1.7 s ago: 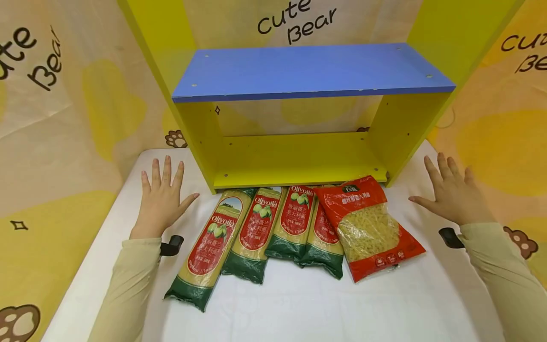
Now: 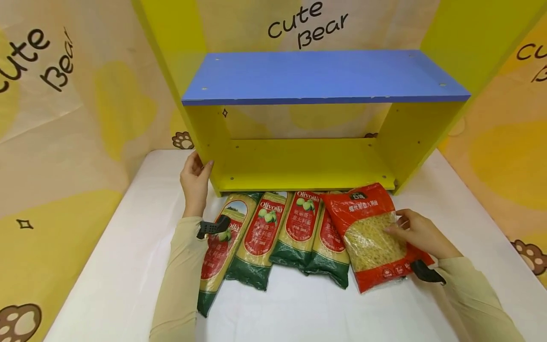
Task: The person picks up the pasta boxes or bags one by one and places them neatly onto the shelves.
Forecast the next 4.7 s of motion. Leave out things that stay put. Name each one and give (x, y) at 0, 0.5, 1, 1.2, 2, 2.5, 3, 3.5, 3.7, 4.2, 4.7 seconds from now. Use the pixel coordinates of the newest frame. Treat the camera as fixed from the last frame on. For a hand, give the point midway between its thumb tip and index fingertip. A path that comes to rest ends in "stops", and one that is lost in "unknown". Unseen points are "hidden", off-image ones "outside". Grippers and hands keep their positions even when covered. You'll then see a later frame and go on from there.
red bag of fusilli pasta: (373, 237) (374, 236) (373, 238) (373, 238) (374, 238) (374, 238) (373, 237) (373, 230) (371, 224) (367, 202) (356, 167)
right hand: (386, 224) (383, 222) (380, 223) (380, 224) (381, 225) (380, 221) (378, 219) (381, 215) (387, 212) (387, 179) (381, 136)

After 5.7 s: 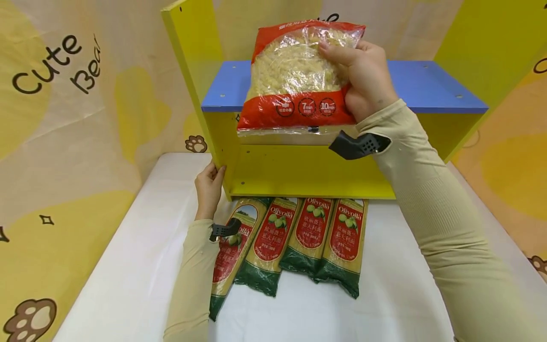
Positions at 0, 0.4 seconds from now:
red bag of fusilli pasta: (301, 76) (279, 71)
right hand: (320, 43) (293, 47)

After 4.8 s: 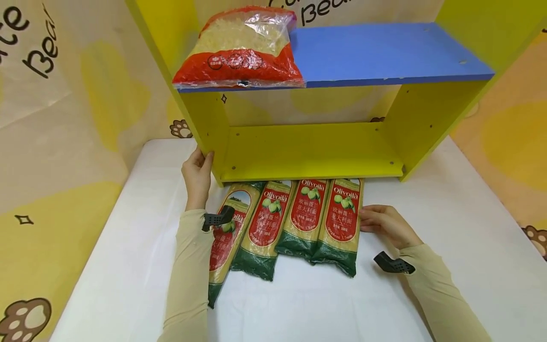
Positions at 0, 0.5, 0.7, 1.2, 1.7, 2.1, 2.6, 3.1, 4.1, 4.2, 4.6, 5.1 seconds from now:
green and gold spaghetti pack: (341, 221) (342, 221) (342, 222) (340, 220) (340, 220) (341, 226) (343, 234) (350, 247) (382, 242) (386, 239) (401, 217) (402, 188)
right hand: (357, 213) (349, 211) (348, 208) (339, 206) (339, 207) (340, 212) (343, 219) (350, 231) (379, 222) (383, 218) (397, 198) (399, 169)

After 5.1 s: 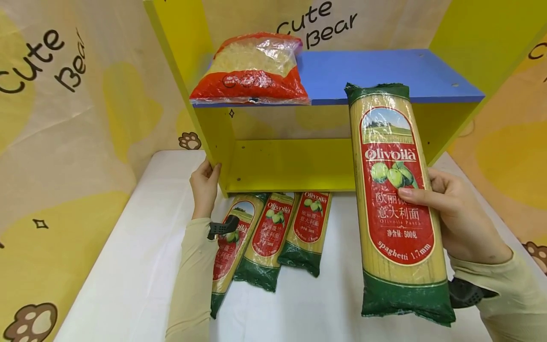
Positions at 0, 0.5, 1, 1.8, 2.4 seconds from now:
green and gold spaghetti pack: (397, 194) (389, 141) (373, 104) (351, 77) (348, 78)
right hand: (397, 180) (388, 129) (374, 91) (348, 65) (346, 70)

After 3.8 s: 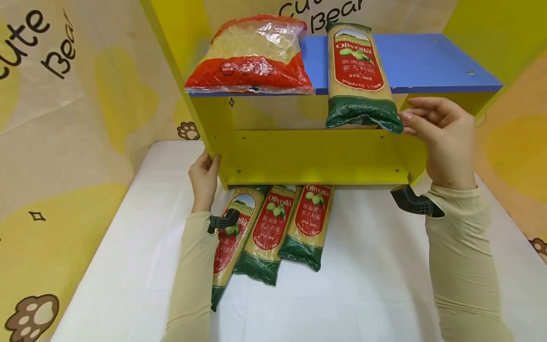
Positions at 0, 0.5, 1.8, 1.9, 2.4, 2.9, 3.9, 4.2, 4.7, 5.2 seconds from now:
green and gold spaghetti pack: (309, 219) (309, 219) (309, 219) (309, 219) (309, 219) (309, 217) (308, 216) (310, 219) (311, 223) (313, 233)
right hand: (402, 107) (373, 166) (328, 220) (328, 219) (326, 217) (322, 212) (311, 208) (313, 211) (314, 215) (316, 225)

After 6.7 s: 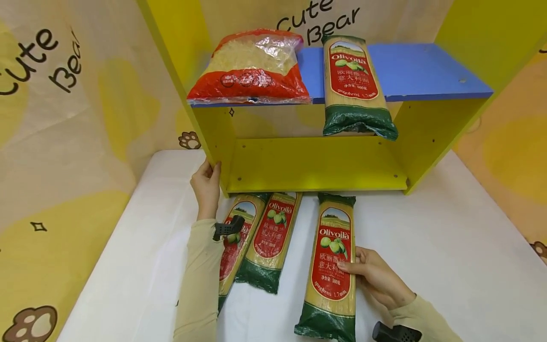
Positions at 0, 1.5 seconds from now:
green and gold spaghetti pack: (332, 264) (428, 233)
right hand: (335, 256) (438, 230)

